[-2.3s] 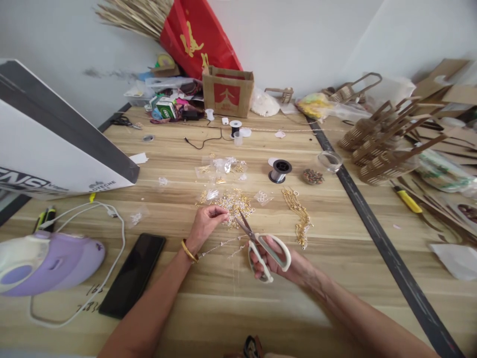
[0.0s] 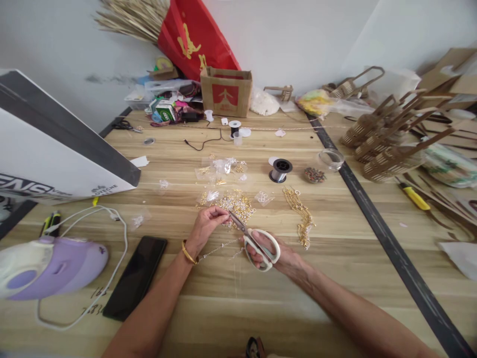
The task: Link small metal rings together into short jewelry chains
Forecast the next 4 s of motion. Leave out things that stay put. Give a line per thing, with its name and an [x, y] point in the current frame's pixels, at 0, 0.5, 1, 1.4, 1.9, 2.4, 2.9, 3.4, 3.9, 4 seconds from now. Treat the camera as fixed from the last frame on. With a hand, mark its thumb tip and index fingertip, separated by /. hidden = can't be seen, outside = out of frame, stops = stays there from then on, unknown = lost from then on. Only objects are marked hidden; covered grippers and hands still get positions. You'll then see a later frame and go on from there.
white-handled scissors: [252, 240] [252, 240] [266, 284] [265, 291] stops
thin beaded jewelry chain: [226, 244] [225, 244] [230, 244] [229, 244] [229, 244] [243, 244] [247, 247] [238, 246] stops
left hand: [231, 217]/[229, 215] [231, 216]/[229, 215] [229, 216]/[228, 213] [230, 216]/[229, 213] [238, 223]/[237, 220] [241, 230]/[246, 231] [245, 250]/[243, 252] [221, 261]/[223, 266] [227, 259]/[232, 256] [229, 258]/[235, 254]
right hand: [253, 232]/[247, 243] [251, 235]/[247, 245] [270, 290]/[263, 284] [274, 299]/[262, 290] [239, 227]/[235, 224] [249, 229]/[247, 232] [260, 240]/[260, 243] [261, 247]/[260, 248] [269, 247]/[270, 250] [269, 247]/[270, 250]

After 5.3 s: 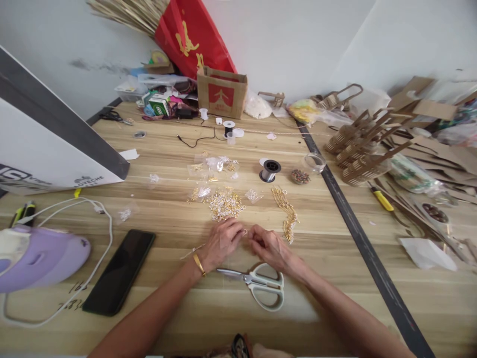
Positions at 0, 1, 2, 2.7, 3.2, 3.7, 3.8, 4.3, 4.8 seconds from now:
thin beaded jewelry chain: [243, 234] [206, 245] [231, 241] [240, 236] [239, 235] [240, 235] [239, 235] [231, 239] [226, 240]
left hand: [244, 232]/[242, 238] [248, 237]/[254, 233] [248, 245]/[251, 239] [250, 249]/[256, 243] [243, 239]/[242, 244] [246, 244]/[247, 244] [245, 242]/[245, 246] [234, 233]/[232, 237] [224, 217]/[223, 222]
right hand: [253, 241]/[249, 241] [290, 255]/[282, 266] [272, 236]/[261, 255] [251, 249]/[248, 258] [256, 240]/[258, 252] [251, 245]/[248, 255] [249, 246]/[247, 254] [271, 225]/[271, 229] [263, 241]/[258, 235]

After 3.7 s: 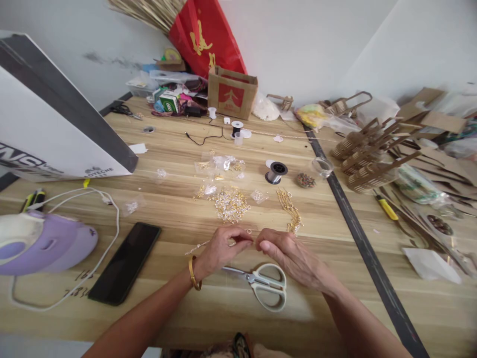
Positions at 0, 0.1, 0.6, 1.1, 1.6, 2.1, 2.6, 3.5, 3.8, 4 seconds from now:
thin beaded jewelry chain: [247, 234] [246, 234] [239, 237] [235, 237] [237, 238] [234, 237] [235, 237] [238, 239] stops
left hand: [253, 242]/[254, 243] [252, 241]/[252, 245] [242, 231]/[239, 235] [234, 215]/[232, 220] [237, 216]/[236, 220] [238, 217]/[237, 220] [237, 219]/[235, 223] [240, 230]/[244, 231] [237, 231]/[240, 233] [235, 236]/[237, 239]
right hand: [260, 243]/[255, 253] [259, 244]/[254, 252] [278, 226]/[277, 230] [269, 242]/[263, 235] [261, 258]/[264, 229] [244, 249]/[246, 215] [252, 248]/[252, 219] [245, 230]/[242, 232] [246, 232]/[243, 235] [246, 236]/[243, 238]

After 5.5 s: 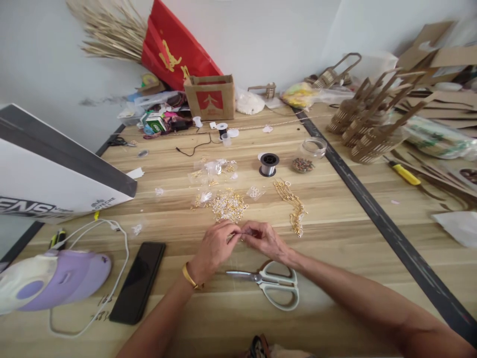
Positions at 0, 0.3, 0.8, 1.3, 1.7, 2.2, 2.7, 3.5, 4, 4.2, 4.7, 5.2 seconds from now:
left hand: [238, 234]/[240, 236] [242, 233]/[242, 226] [245, 235]/[244, 230] stops
right hand: [241, 237]/[242, 241] [241, 234]/[241, 237] [241, 233]/[239, 235] [240, 233]/[241, 234] [240, 232]/[242, 233] [243, 227]/[240, 227] [246, 231]/[242, 233] stops

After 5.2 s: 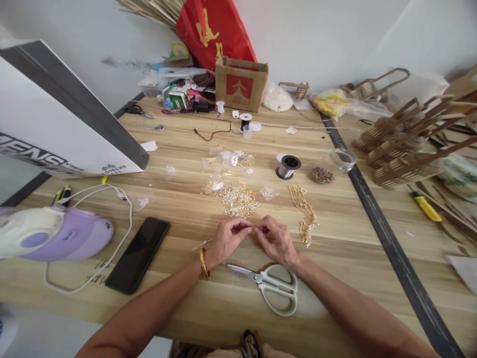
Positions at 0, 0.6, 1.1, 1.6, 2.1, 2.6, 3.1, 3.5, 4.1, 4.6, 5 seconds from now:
thin beaded jewelry chain: [252, 231] [251, 233] [250, 235] [256, 235] [253, 240] [252, 242] [249, 244] [248, 241] [251, 238] stops
left hand: [253, 230]/[254, 230] [254, 227]/[254, 233] [256, 227]/[252, 233] [255, 237]/[254, 242] [248, 238]/[246, 241] [248, 233]/[247, 236] [243, 235]/[242, 238] [240, 228]/[239, 232] [240, 220]/[242, 223] [241, 220]/[241, 223] [239, 217]/[241, 219]
right hand: [256, 230]/[254, 231] [256, 230]/[256, 233] [255, 232]/[253, 234] [262, 228]/[256, 227] [259, 229]/[254, 229] [249, 238]/[249, 231] [246, 237]/[247, 239] [245, 231]/[242, 232] [253, 219]/[250, 220] stops

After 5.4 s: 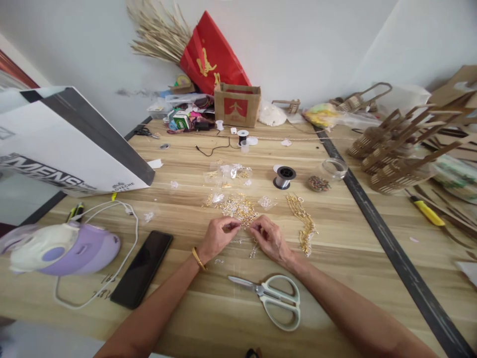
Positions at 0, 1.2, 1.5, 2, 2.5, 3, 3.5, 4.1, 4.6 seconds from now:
thin beaded jewelry chain: [252, 249] [248, 243] [247, 242] [245, 242] stops

